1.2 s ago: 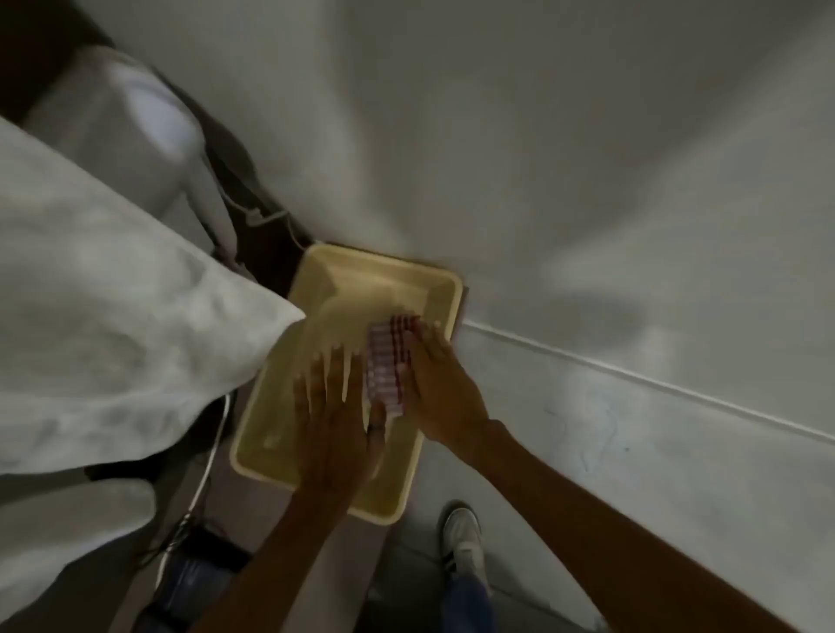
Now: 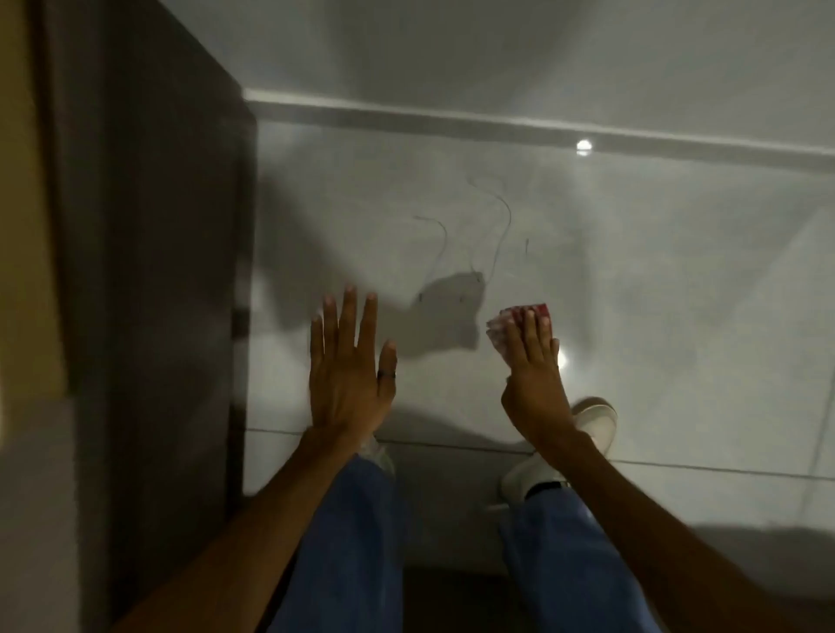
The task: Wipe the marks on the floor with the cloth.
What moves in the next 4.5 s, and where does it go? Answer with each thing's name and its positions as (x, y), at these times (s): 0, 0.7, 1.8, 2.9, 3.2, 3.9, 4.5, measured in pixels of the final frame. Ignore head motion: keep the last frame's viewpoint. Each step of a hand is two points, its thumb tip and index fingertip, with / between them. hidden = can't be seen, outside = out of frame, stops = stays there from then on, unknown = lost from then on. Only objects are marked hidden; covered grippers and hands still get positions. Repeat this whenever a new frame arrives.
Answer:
red and white checkered cloth: (519, 333) (517, 249) (460, 297) (430, 326) (445, 217) (492, 288) (419, 305)
left hand: (390, 340)/(364, 292) (398, 270)/(384, 238) (396, 270)/(383, 238) (391, 269)/(382, 237) (392, 269)/(383, 237) (392, 270)/(383, 239) (382, 288)/(385, 303)
right hand: (524, 379)/(515, 313) (493, 272)/(504, 234) (446, 322)/(441, 289) (426, 357)/(405, 335) (427, 236)/(421, 201) (486, 312)/(472, 288) (417, 288)/(410, 275)

